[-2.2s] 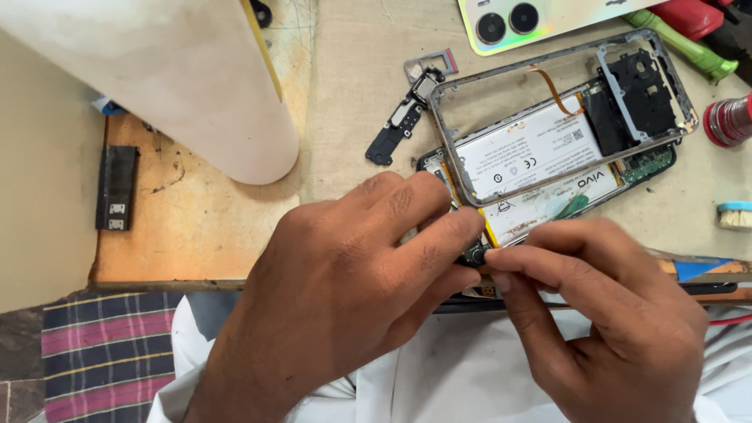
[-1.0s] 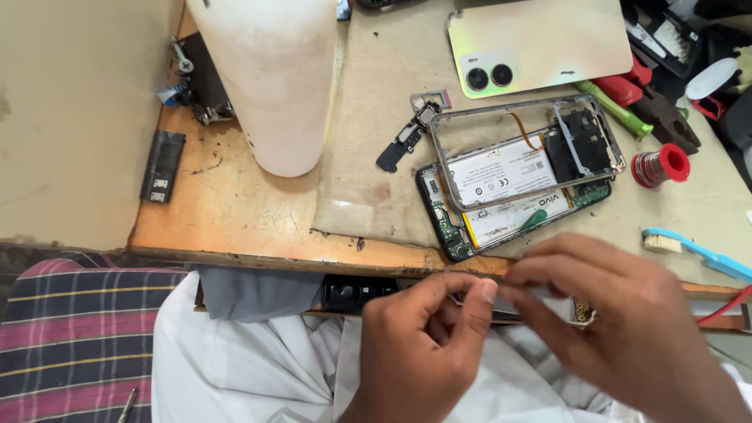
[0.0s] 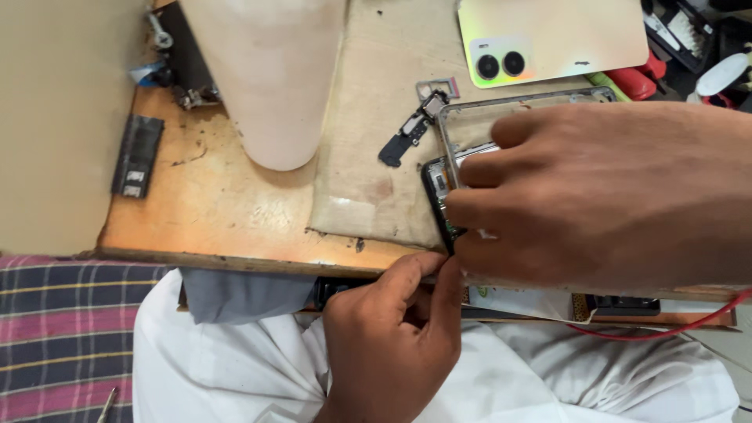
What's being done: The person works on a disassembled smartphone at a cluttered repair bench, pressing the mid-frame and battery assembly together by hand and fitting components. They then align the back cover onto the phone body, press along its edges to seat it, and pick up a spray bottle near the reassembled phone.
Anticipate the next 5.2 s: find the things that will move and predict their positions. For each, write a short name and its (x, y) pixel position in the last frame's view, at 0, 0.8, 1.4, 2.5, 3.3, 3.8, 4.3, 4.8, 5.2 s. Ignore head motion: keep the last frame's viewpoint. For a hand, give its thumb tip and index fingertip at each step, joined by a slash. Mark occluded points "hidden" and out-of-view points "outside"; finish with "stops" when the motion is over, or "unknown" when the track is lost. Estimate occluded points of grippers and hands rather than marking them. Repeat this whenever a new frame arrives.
opened phone body with white battery: (470, 170) (516, 186) (519, 193) stops
left hand: (458, 266)/(445, 268) (482, 273)/(463, 271) (467, 271)/(459, 215) (460, 280)/(462, 226) (445, 270)/(465, 230) (450, 270)/(457, 246) (460, 272)/(462, 256) (442, 280)/(466, 253) (450, 278)/(470, 253)
right hand: (526, 265)/(513, 237) (543, 265)/(508, 231) (475, 276)/(486, 260) (488, 262)/(502, 268) (490, 268)/(502, 257) (499, 271)/(498, 248) (516, 271)/(515, 257) (532, 247)/(537, 231) (524, 253)/(527, 238)

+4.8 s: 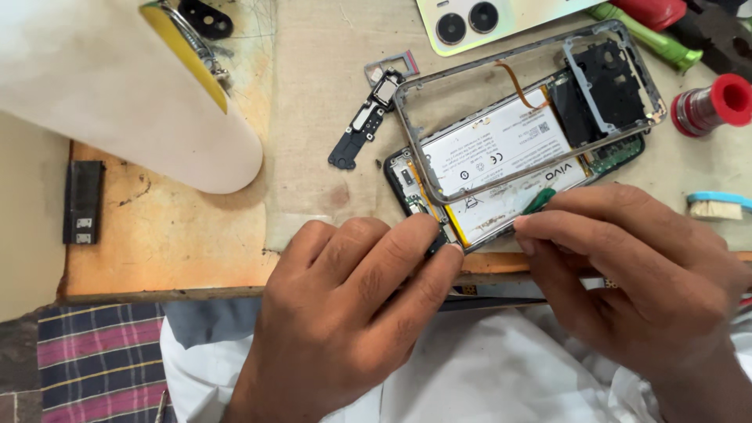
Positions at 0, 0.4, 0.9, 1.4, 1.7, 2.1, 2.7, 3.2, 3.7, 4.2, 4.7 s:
opened phone body with white battery: (512, 169) (513, 170) (509, 169) (492, 168) (482, 167) (481, 163) (500, 164) (490, 156) (486, 141) (489, 147) (499, 160)
thin antenna cable: (511, 230) (506, 233) (510, 226) (515, 217) (511, 210) (517, 202) (501, 220) (523, 221) (546, 221) (510, 223) (493, 228)
blue toothbrush: (729, 203) (729, 203) (729, 203) (729, 203) (729, 203) (729, 203) (561, 332) hidden hidden hidden hidden
left hand: (427, 279)/(445, 249) (434, 276)/(448, 249) (439, 280)/(455, 253) (432, 278)/(449, 246) (433, 269)/(446, 253) (436, 290)/(455, 244) (436, 271)/(449, 250) (446, 265)/(453, 250) (441, 255)/(445, 240) (443, 251)/(443, 238) (446, 267)/(449, 253)
right hand: (535, 227)/(536, 209) (527, 235)/(525, 218) (539, 212)/(545, 193) (569, 191)/(578, 169) (578, 187)/(588, 165) (583, 182)/(590, 155) (518, 229)/(528, 213) (494, 306)/(480, 281) (472, 276)/(479, 237) (541, 278)/(564, 243) (502, 240)/(517, 223)

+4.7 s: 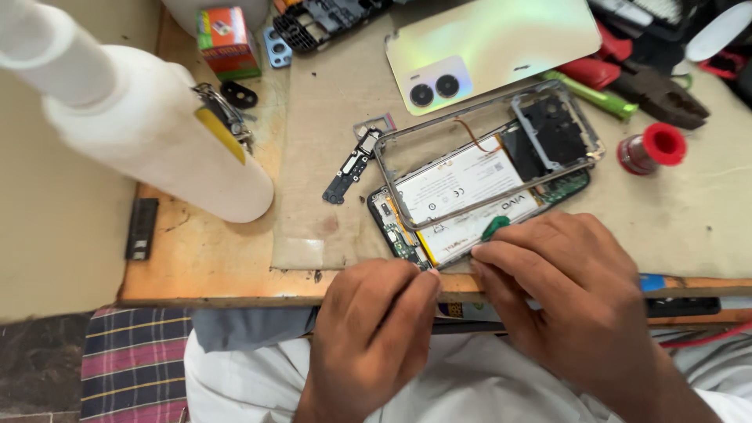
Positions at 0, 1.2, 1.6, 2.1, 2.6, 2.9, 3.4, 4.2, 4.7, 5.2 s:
opened phone body with white battery: (477, 196) (480, 197) (482, 196) (482, 196) (477, 197) (472, 198) (465, 199) (460, 199) (461, 194) (462, 192)
thin antenna cable: (468, 254) (468, 252) (475, 252) (478, 253) (476, 252) (460, 255) (466, 244) (490, 234) (503, 228) (504, 223)
left hand: (430, 289)/(427, 275) (425, 305)/(429, 273) (443, 295)/(437, 272) (454, 287)/(451, 270) (447, 291)/(445, 275) (441, 295)/(443, 273) (431, 296)/(438, 269) (425, 300)/(437, 262) (431, 300)/(440, 259) (437, 309)/(450, 254)
right hand: (478, 266)/(488, 250) (467, 288)/(459, 266) (454, 288)/(469, 269) (473, 285)/(477, 262) (495, 249)/(507, 237) (491, 259)/(487, 243) (488, 251)/(495, 236) (518, 248)/(524, 223) (633, 248)/(634, 219) (564, 205)/(585, 160)

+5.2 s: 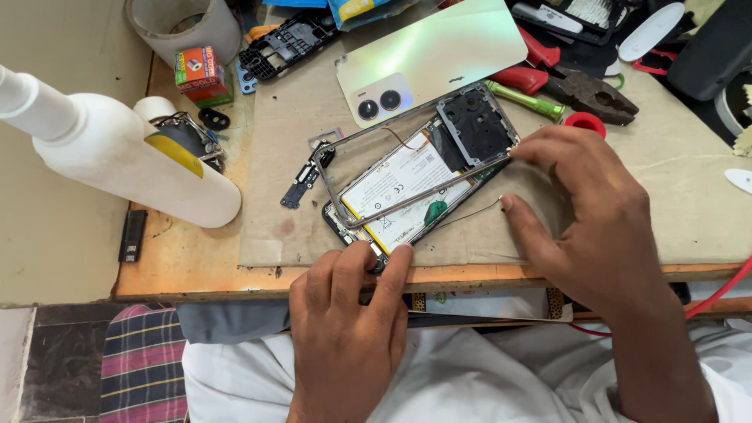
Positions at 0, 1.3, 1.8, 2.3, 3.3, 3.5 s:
thin antenna cable: (456, 219) (434, 228) (429, 229) (422, 231) (438, 222) (459, 211)
left hand: (400, 300)/(404, 249) (394, 297)/(405, 237) (398, 294)/(396, 236) (394, 290)/(384, 244) (414, 277)/(411, 229) (434, 259)/(425, 227)
right hand: (511, 199)/(521, 156) (446, 260)/(451, 238) (443, 240)/(451, 228) (443, 233)/(451, 225) (460, 230)/(462, 213) (487, 210)/(488, 182)

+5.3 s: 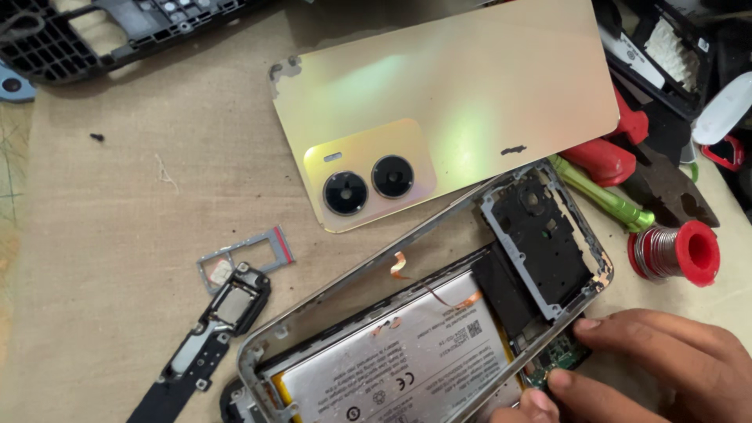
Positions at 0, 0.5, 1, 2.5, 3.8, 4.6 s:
opened phone body with white battery: (411, 370) (423, 372) (407, 362) (423, 359) (430, 376) (418, 401)
grey phone mid-frame: (429, 311) (429, 311) (429, 311) (445, 284) (462, 293) (449, 323)
right hand: (563, 406)/(556, 371) (543, 387)/(567, 375) (584, 406)/(563, 358) (542, 385)/(542, 375) (506, 397)/(517, 393) (477, 422)/(465, 420)

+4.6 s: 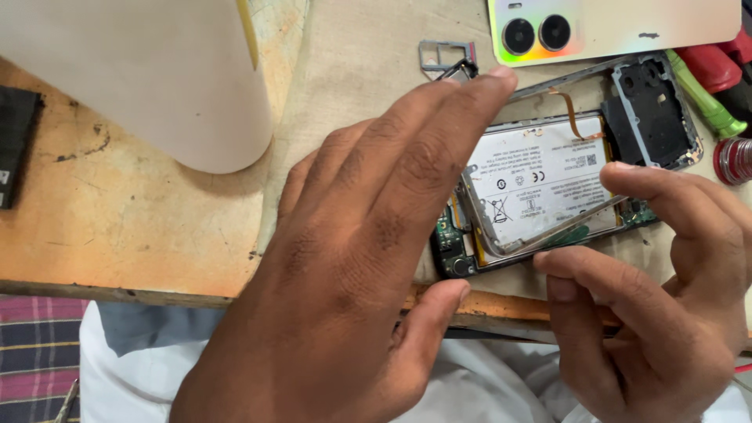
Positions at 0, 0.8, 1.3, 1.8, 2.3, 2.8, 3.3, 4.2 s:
grey phone mid-frame: (570, 153) (569, 150) (564, 146) (555, 138) (554, 140) (550, 142) (571, 151) (620, 148)
left hand: (461, 303)/(493, 78) (475, 297)/(499, 62) (473, 293)/(492, 55) (471, 295)/(489, 60) (469, 294)/(491, 58) (473, 293)/(488, 59) (474, 289)/(497, 79) (440, 269)/(464, 122)
right hand: (555, 262)/(553, 248) (530, 271)/(521, 252) (519, 266)/(519, 263) (504, 270)/(506, 267) (510, 272)/(509, 265) (516, 278)/(506, 263) (626, 274)/(636, 261) (491, 300)/(522, 256)

